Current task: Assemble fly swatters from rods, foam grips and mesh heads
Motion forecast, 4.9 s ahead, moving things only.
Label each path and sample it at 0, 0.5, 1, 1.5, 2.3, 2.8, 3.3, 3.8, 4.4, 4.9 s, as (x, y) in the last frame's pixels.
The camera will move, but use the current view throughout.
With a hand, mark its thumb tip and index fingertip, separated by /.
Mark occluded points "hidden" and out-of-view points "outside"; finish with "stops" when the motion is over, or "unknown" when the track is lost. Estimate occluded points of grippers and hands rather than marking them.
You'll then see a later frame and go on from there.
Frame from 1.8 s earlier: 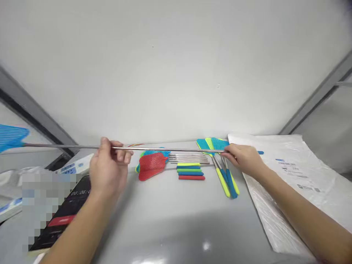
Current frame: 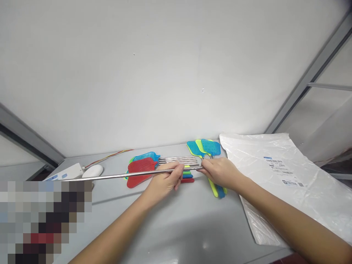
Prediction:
blue telescopic fly swatter: (110, 177) (116, 171) (105, 173) (103, 180) (106, 180) (104, 174) (103, 178) (104, 177) (102, 168) (100, 173)
left hand: (183, 164)/(179, 184) (168, 162)/(167, 176) (169, 163)/(167, 182) (179, 168)/(178, 188) (178, 170)/(172, 184) (155, 165)/(156, 180) (159, 168)/(159, 184) (160, 167)/(160, 184) (106, 153)/(110, 162) (93, 158)/(90, 175)
right hand: (199, 169)/(206, 169) (209, 160)/(215, 163) (206, 164)/(213, 168) (202, 170)/(208, 175) (205, 166)/(212, 170) (209, 161)/(215, 165) (209, 163)/(215, 167) (209, 164)/(215, 168) (207, 162)/(215, 165) (203, 167)/(210, 170)

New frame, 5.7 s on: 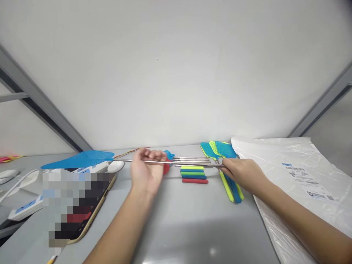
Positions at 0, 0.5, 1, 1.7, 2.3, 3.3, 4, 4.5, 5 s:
blue telescopic fly swatter: (147, 162) (157, 165) (160, 164) (178, 170) (160, 168) (170, 174) (172, 165) (185, 164) (182, 162)
left hand: (145, 149)/(142, 156) (107, 163)/(127, 157) (125, 155)/(139, 147) (160, 161)/(172, 152) (127, 158)/(141, 146) (176, 169)/(189, 156) (187, 165)/(193, 177) (190, 169)/(189, 188) (190, 168)/(196, 178)
right hand: (222, 165)/(230, 169) (224, 164)/(233, 168) (224, 165)/(231, 169) (219, 172)/(227, 177) (213, 181)/(220, 182) (207, 189)/(215, 190) (212, 197)/(209, 177) (213, 162)/(217, 157) (187, 198)/(184, 195)

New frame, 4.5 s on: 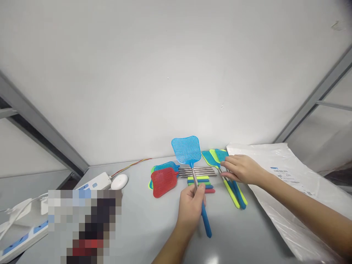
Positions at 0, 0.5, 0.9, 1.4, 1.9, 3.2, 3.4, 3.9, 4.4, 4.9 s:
blue telescopic fly swatter: (194, 176) (192, 173) (240, 163) (228, 168) (229, 175) stops
red mesh swatter head: (164, 181) (164, 181) (164, 181) (164, 181) (164, 181) (164, 181) (164, 181) (169, 181) (164, 176) (176, 212)
red foam grip: (209, 191) (209, 191) (209, 191) (209, 191) (209, 191) (209, 191) (209, 191) (209, 191) (198, 191) (196, 194)
left hand: (204, 183)/(204, 201) (206, 182)/(210, 191) (213, 200)/(217, 192) (197, 186)/(201, 183) (192, 224)/(190, 205) (188, 228)/(180, 200) (182, 195)/(171, 170) (177, 188)/(170, 171) (166, 178)/(167, 161) (181, 221)/(187, 207)
right hand: (222, 174)/(223, 168) (205, 211)/(199, 208) (250, 182)/(246, 192) (236, 185)/(232, 177) (219, 212)/(222, 194) unknown

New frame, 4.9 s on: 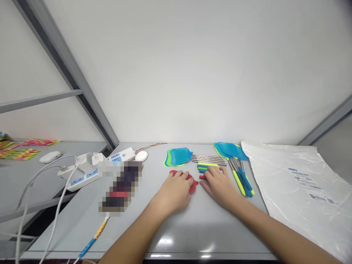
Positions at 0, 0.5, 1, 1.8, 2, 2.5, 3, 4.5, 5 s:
red mesh swatter head: (184, 183) (184, 189) (174, 186) stops
red foam grip: (203, 177) (203, 183) (204, 184) (213, 187) (215, 187) (201, 178) (192, 179) (197, 190) (194, 193)
telescopic metal rod: hidden hidden hidden hidden hidden (203, 156) (201, 153) (220, 154) (215, 158)
left hand: (188, 191)/(194, 182) (185, 197)/(190, 188) (201, 188)/(199, 183) (204, 187)/(202, 186) (206, 185)/(205, 183) (193, 159)/(196, 166) (192, 160)/(196, 166) (208, 178)/(211, 182) (211, 182)/(207, 186)
right hand: (202, 181)/(206, 179) (203, 183)/(202, 183) (205, 183)/(205, 184) (204, 153)/(205, 155) (204, 154)/(205, 155) (204, 154)/(205, 156) (203, 152)/(203, 153) (221, 148)/(234, 134) (218, 151)/(224, 138)

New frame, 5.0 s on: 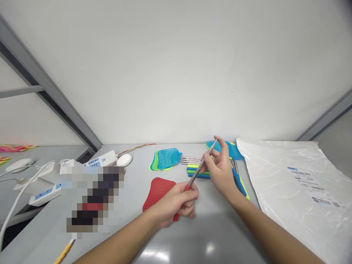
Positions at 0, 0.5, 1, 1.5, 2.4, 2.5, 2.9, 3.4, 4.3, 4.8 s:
red foam grip: (181, 202) (181, 200) (183, 202) (172, 182) (164, 179) (165, 178) (174, 169) (175, 168) (165, 181) (167, 181)
telescopic metal rod: (203, 162) (191, 168) (195, 172) (200, 170) (181, 182) (182, 182) (190, 172) (192, 171) (184, 182) (184, 184)
left hand: (198, 192)/(193, 196) (198, 190)/(189, 196) (196, 187)/(196, 191) (154, 155)/(164, 159) (156, 151)/(166, 159) (159, 152)/(167, 161) (164, 158)/(156, 171) (163, 155)/(162, 170) (142, 148)/(158, 159) (147, 150)/(167, 165)
right hand: (206, 154)/(214, 138) (190, 169)/(193, 151) (199, 157)/(200, 154) (200, 158)/(209, 164) (182, 185)/(187, 188) (183, 183)/(189, 187) (191, 174)/(197, 179) (193, 173)/(200, 178) (185, 184)/(192, 187) (185, 186)/(191, 189)

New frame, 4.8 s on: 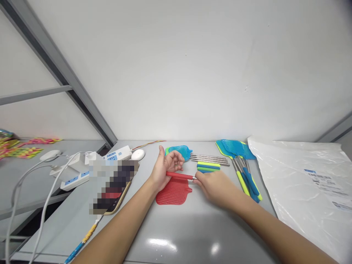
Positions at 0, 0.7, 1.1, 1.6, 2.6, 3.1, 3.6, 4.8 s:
red foam grip: (179, 175) (183, 179) (185, 179) (188, 170) (199, 165) (204, 167) (203, 168) (177, 167)
telescopic metal rod: (195, 178) hidden hidden hidden hidden hidden hidden (190, 150)
left hand: (161, 145)/(180, 160) (169, 149)/(186, 166) (170, 150)/(188, 168) (178, 153)/(186, 165) (190, 163)/(184, 176) (191, 168)/(187, 181) (190, 167)/(184, 180) (186, 159)/(187, 164)
right hand: (196, 181)/(202, 184) (195, 185)/(201, 186) (194, 184)/(201, 186) (202, 174)/(209, 178) (207, 166)/(216, 169) (208, 169)/(221, 172) (206, 171)/(219, 172) (186, 194)/(191, 189)

